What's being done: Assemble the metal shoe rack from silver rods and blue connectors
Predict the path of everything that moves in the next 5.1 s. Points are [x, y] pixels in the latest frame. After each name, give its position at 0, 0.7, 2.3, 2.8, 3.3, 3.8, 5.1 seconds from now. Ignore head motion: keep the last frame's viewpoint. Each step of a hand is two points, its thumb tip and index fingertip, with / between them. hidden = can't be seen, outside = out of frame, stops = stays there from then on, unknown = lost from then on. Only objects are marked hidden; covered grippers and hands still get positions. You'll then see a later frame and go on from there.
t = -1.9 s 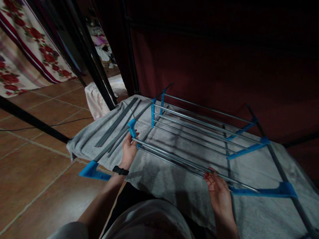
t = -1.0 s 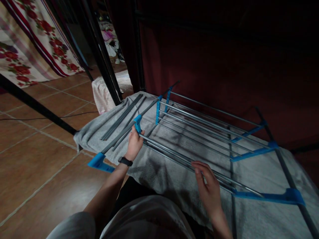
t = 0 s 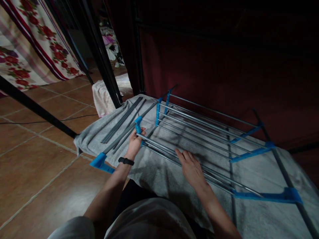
shoe rack frame with blue connectors: [199, 139] hidden hidden hidden hidden [196, 141] [191, 138]
silver metal rod: [196, 164] [197, 166] [184, 154] [184, 155] [193, 159] [196, 162] [187, 154]
right hand: [185, 162]/[176, 151] [181, 159]/[176, 152] [163, 148]/[160, 146] [163, 148]/[159, 146] [164, 149]/[160, 145] [165, 148]/[160, 143] [193, 186]/[186, 178]

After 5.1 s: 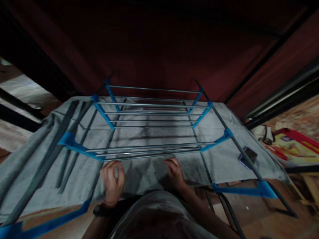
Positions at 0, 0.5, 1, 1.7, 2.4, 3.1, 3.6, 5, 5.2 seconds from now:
left hand: [122, 167]/[121, 163] [164, 154]/[168, 148] [164, 152]/[166, 150] [167, 150]/[168, 150] [205, 148]/[203, 148] [208, 149]/[206, 145] [205, 149]/[204, 148] [205, 150]/[204, 149] [201, 159]/[199, 149]

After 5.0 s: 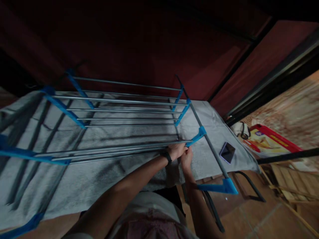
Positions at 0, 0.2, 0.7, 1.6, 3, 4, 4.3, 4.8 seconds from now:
shoe rack frame with blue connectors: [132, 127] [137, 128] [143, 126] [143, 126] hidden [139, 127] [138, 128] [143, 127]
silver metal rod: [125, 147] [125, 147] [125, 147] [131, 152] [135, 151] [140, 150] stops
left hand: [188, 149]/[188, 148] [184, 157]/[183, 148] [103, 157]/[101, 154] [74, 153]/[72, 153] [61, 153]/[49, 151] [36, 159]/[37, 153] [36, 162]/[37, 154] [72, 166]/[69, 158]

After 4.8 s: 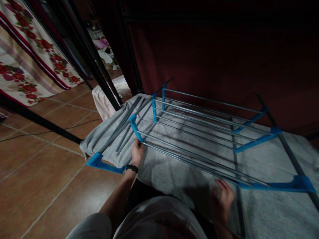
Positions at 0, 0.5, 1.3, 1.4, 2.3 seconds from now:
right hand: [215, 190]/[214, 183] [197, 166]/[192, 159] [199, 166]/[192, 159] [198, 166]/[192, 159] [194, 171]/[188, 161]

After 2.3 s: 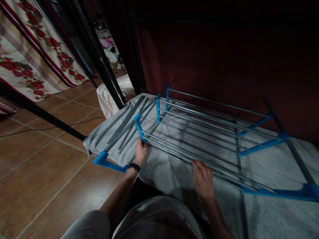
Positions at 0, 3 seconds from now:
right hand: [196, 172]/[190, 162] [244, 195]/[249, 192]

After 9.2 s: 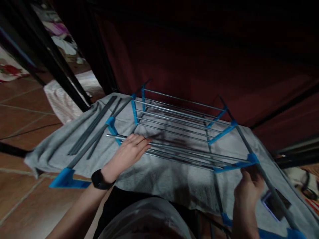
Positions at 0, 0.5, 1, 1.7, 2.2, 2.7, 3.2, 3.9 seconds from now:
silver metal rod: [177, 147] [182, 149] stops
left hand: [149, 147]/[151, 142] [151, 144]/[153, 139] [152, 143]/[154, 138] [151, 144]/[153, 140] [150, 144]/[156, 139] [133, 145]/[136, 138] [119, 131]/[116, 125] [121, 125]/[119, 126]
right hand: [242, 168]/[245, 160] [238, 168]/[244, 159] [236, 168]/[246, 162] [207, 162]/[204, 153] [202, 156]/[199, 148] [202, 156]/[198, 148] [201, 156]/[198, 149] [185, 153]/[177, 145]

